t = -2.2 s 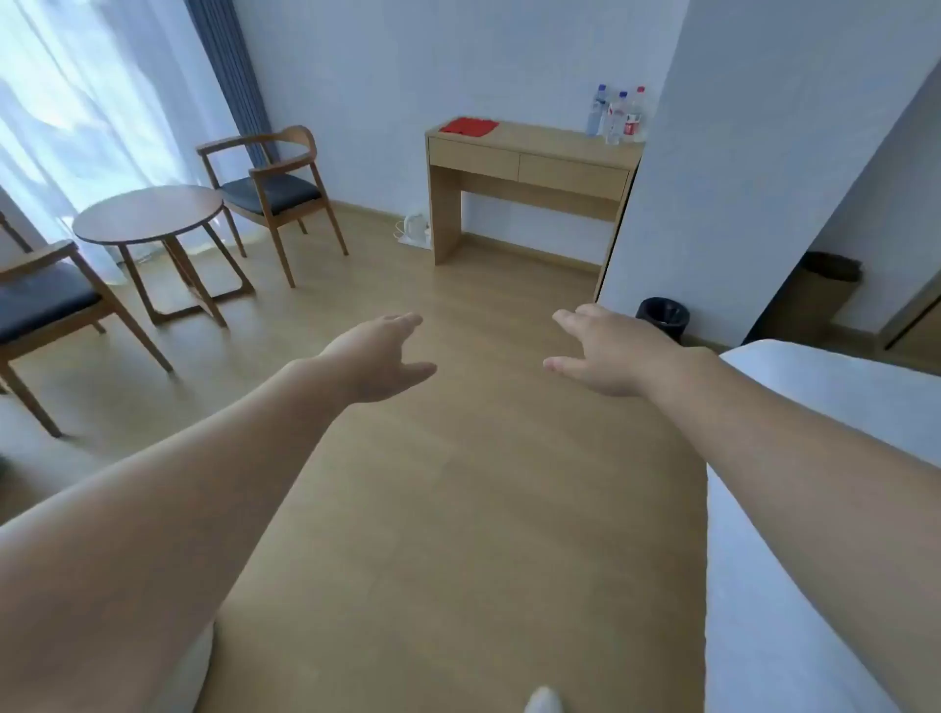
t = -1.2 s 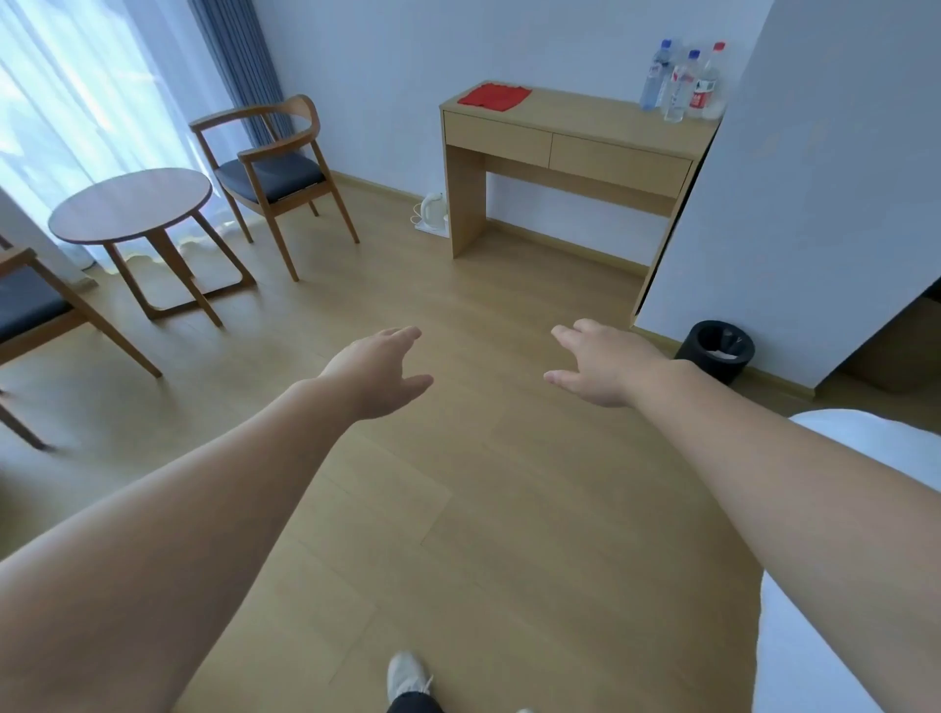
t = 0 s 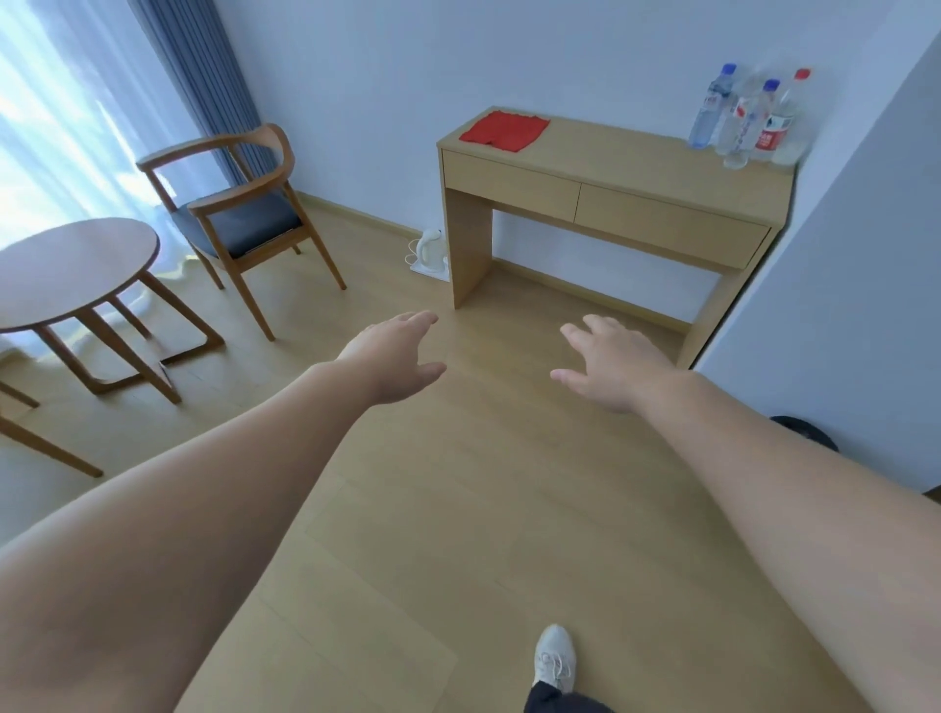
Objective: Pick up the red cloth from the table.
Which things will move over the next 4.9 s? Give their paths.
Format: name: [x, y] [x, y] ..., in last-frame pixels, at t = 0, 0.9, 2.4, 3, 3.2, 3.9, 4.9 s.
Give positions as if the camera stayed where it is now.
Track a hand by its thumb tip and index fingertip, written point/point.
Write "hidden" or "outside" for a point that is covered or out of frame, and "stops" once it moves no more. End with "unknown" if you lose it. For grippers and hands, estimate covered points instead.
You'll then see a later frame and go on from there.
red cloth: [506, 131] [506, 131] [506, 131] [506, 131] [506, 131] [506, 131] [487, 99]
left hand: [443, 363]/[432, 310] [457, 225]/[447, 197] [460, 128]/[456, 114] [445, 105]/[446, 95] [452, 101]/[456, 91] [490, 116]/[495, 108] [482, 94]/[491, 91]
right hand: [553, 368]/[565, 321] [531, 216]/[537, 196] [511, 131]/[515, 120] [488, 112]/[497, 104] [492, 110]/[503, 102] [509, 131]/[518, 118] [494, 85]/[493, 89]

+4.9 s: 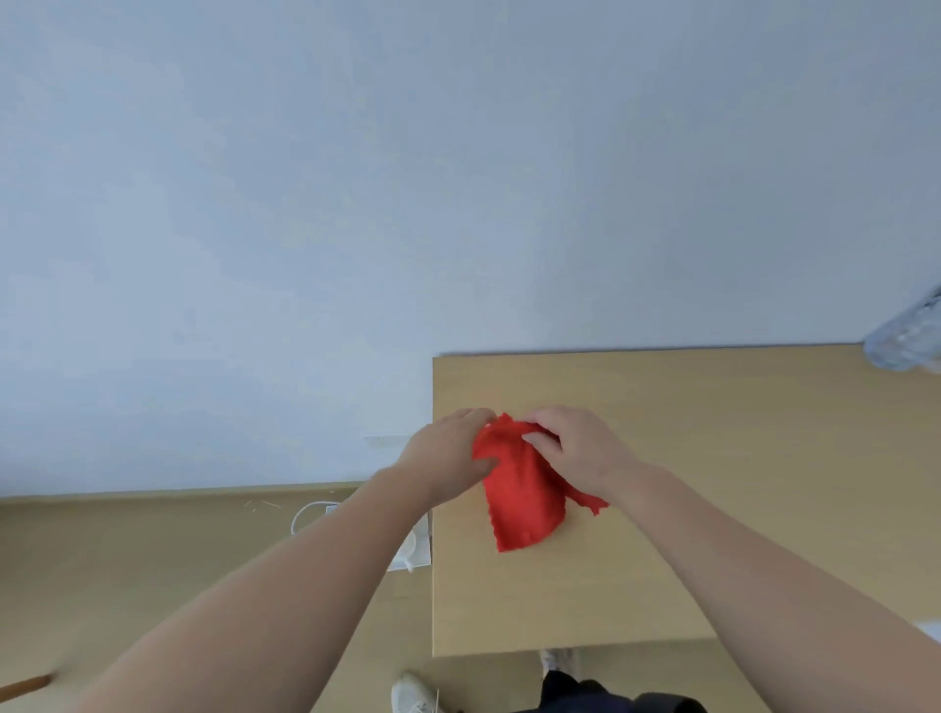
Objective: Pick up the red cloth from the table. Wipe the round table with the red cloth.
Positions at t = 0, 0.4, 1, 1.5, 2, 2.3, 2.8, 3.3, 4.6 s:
red cloth: [525, 478] [483, 417] [283, 480] outside hidden hidden hidden hidden hidden
left hand: [492, 452]/[496, 415] [413, 374]/[437, 377] [119, 482]/[128, 493] unknown
right hand: [527, 430]/[515, 425] [483, 367]/[480, 375] [346, 367]/[335, 367] outside unknown

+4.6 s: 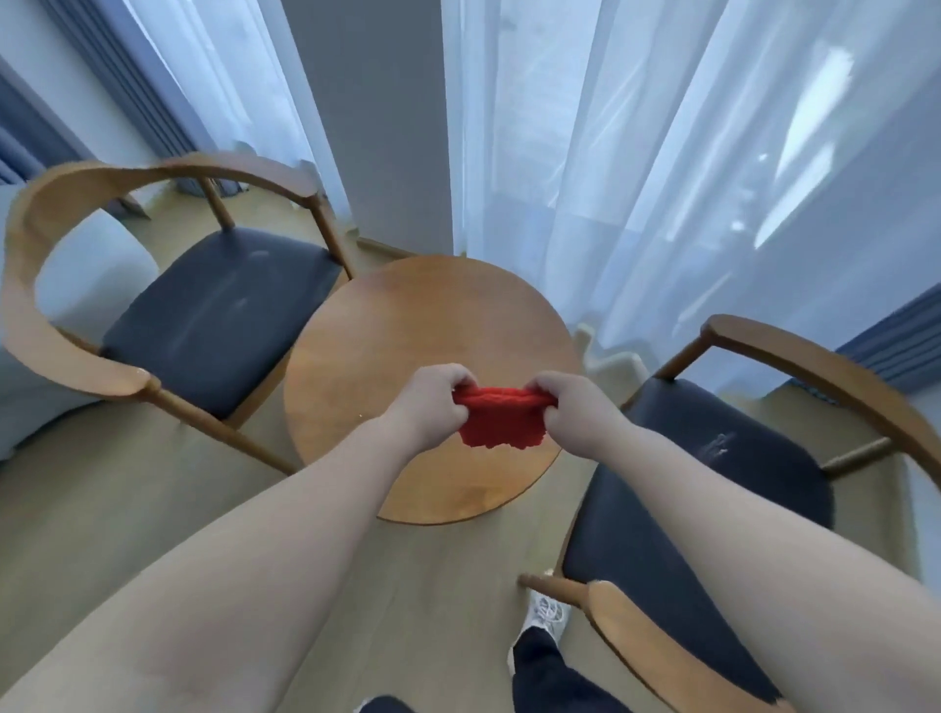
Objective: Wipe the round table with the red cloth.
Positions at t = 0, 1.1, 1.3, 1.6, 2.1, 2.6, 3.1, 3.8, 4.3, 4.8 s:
red cloth: [503, 415] [531, 423] [500, 451] [479, 472] [485, 421] [500, 369] [466, 404] [464, 462] [425, 466] [427, 404]
left hand: [458, 407]/[480, 397] [437, 482]/[439, 461] [431, 491]/[432, 471] [428, 481]/[432, 463] [422, 475]/[426, 456] [422, 475]/[427, 455] [420, 475]/[427, 455] [419, 471]/[425, 461] [364, 490]/[370, 477] [339, 507]/[345, 492]
right hand: [556, 408]/[517, 405] [506, 425]/[523, 399] [474, 467]/[484, 432] [462, 492]/[459, 461] [473, 433]/[467, 408] [483, 375]/[486, 350] [451, 417]/[448, 393] [446, 479]/[444, 450] [415, 487]/[404, 460] [411, 416]/[407, 391]

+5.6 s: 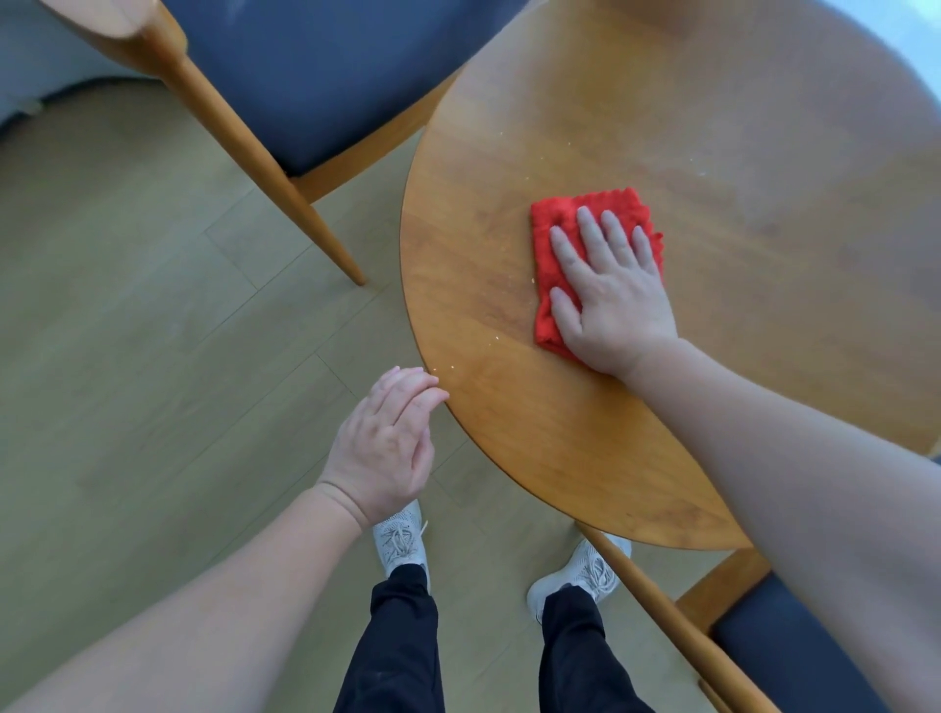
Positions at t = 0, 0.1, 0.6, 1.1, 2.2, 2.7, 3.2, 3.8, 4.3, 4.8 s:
red cloth: [594, 271] [576, 284] [472, 372] [494, 260] [431, 262] [475, 166] [557, 90] [594, 31] [648, 184] [691, 206]
left hand: [421, 418]/[435, 393] [419, 418]/[432, 391] [380, 413]/[393, 385] [392, 389]/[402, 363] [354, 387]/[367, 362] [404, 321]/[411, 292] [511, 227]/[488, 178] [528, 230]/[514, 183] [522, 230]/[510, 182] [606, 237]/[602, 194]
right hand: [552, 287]/[556, 231] [539, 302]/[539, 246] [441, 412]/[431, 355] [458, 282]/[452, 230] [395, 300]/[387, 244] [439, 180]/[433, 130] [525, 98]/[522, 48] [556, 35]/outside [620, 200]/[619, 149] [661, 208]/[667, 154]

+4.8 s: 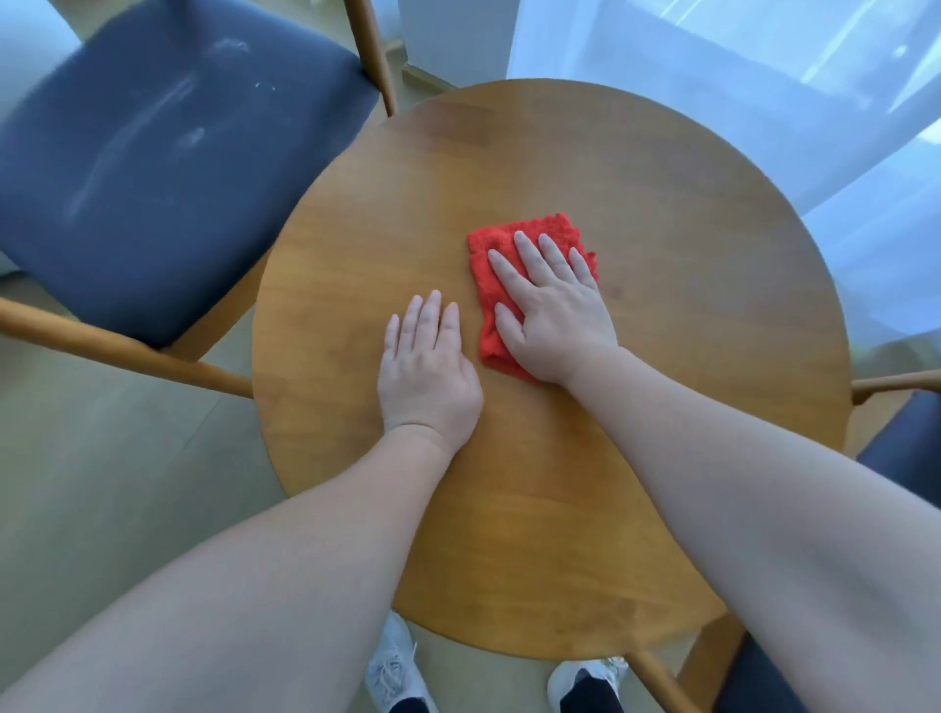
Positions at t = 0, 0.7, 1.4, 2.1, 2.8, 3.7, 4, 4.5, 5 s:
red cloth: [531, 293] [744, 344] [783, 305] [596, 215] [497, 167] [734, 195] [677, 154] [515, 117] [486, 164]
left hand: [453, 346]/[445, 303] [491, 355]/[487, 311] [485, 352]/[468, 305] [489, 353]/[480, 314] [484, 357]/[476, 313] [489, 349]/[478, 309] [486, 355]/[478, 318] [487, 357]/[478, 313] [479, 349]/[471, 307]
right hand: [501, 303]/[496, 251] [711, 342]/[723, 292] [755, 298]/[786, 260] [556, 219]/[566, 172] [456, 169]/[457, 129] [712, 188]/[741, 151] [646, 147]/[667, 108] [478, 119]/[474, 80] [466, 170]/[445, 148]

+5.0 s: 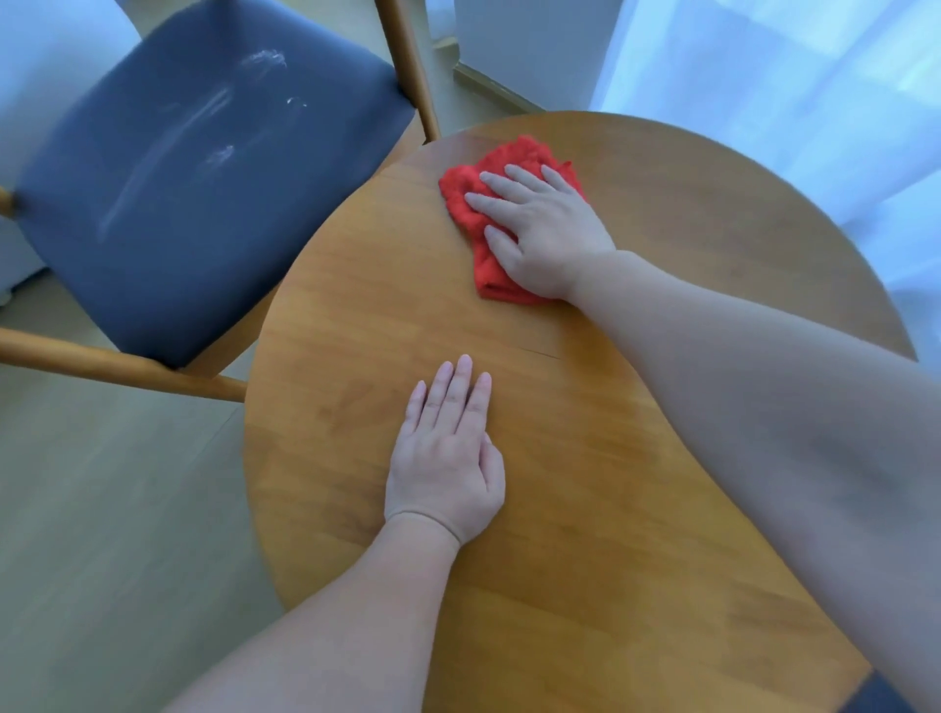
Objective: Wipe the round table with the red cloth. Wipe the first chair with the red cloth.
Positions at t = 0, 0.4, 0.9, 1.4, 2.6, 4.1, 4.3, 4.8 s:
red cloth: [512, 215] [556, 339] [641, 621] hidden hidden outside outside outside
left hand: [482, 431]/[481, 377] [467, 432]/[468, 383] [497, 586]/[520, 535] unknown
right hand: [487, 224]/[468, 193] [541, 350]/[513, 317] [657, 555]/[622, 536] unknown

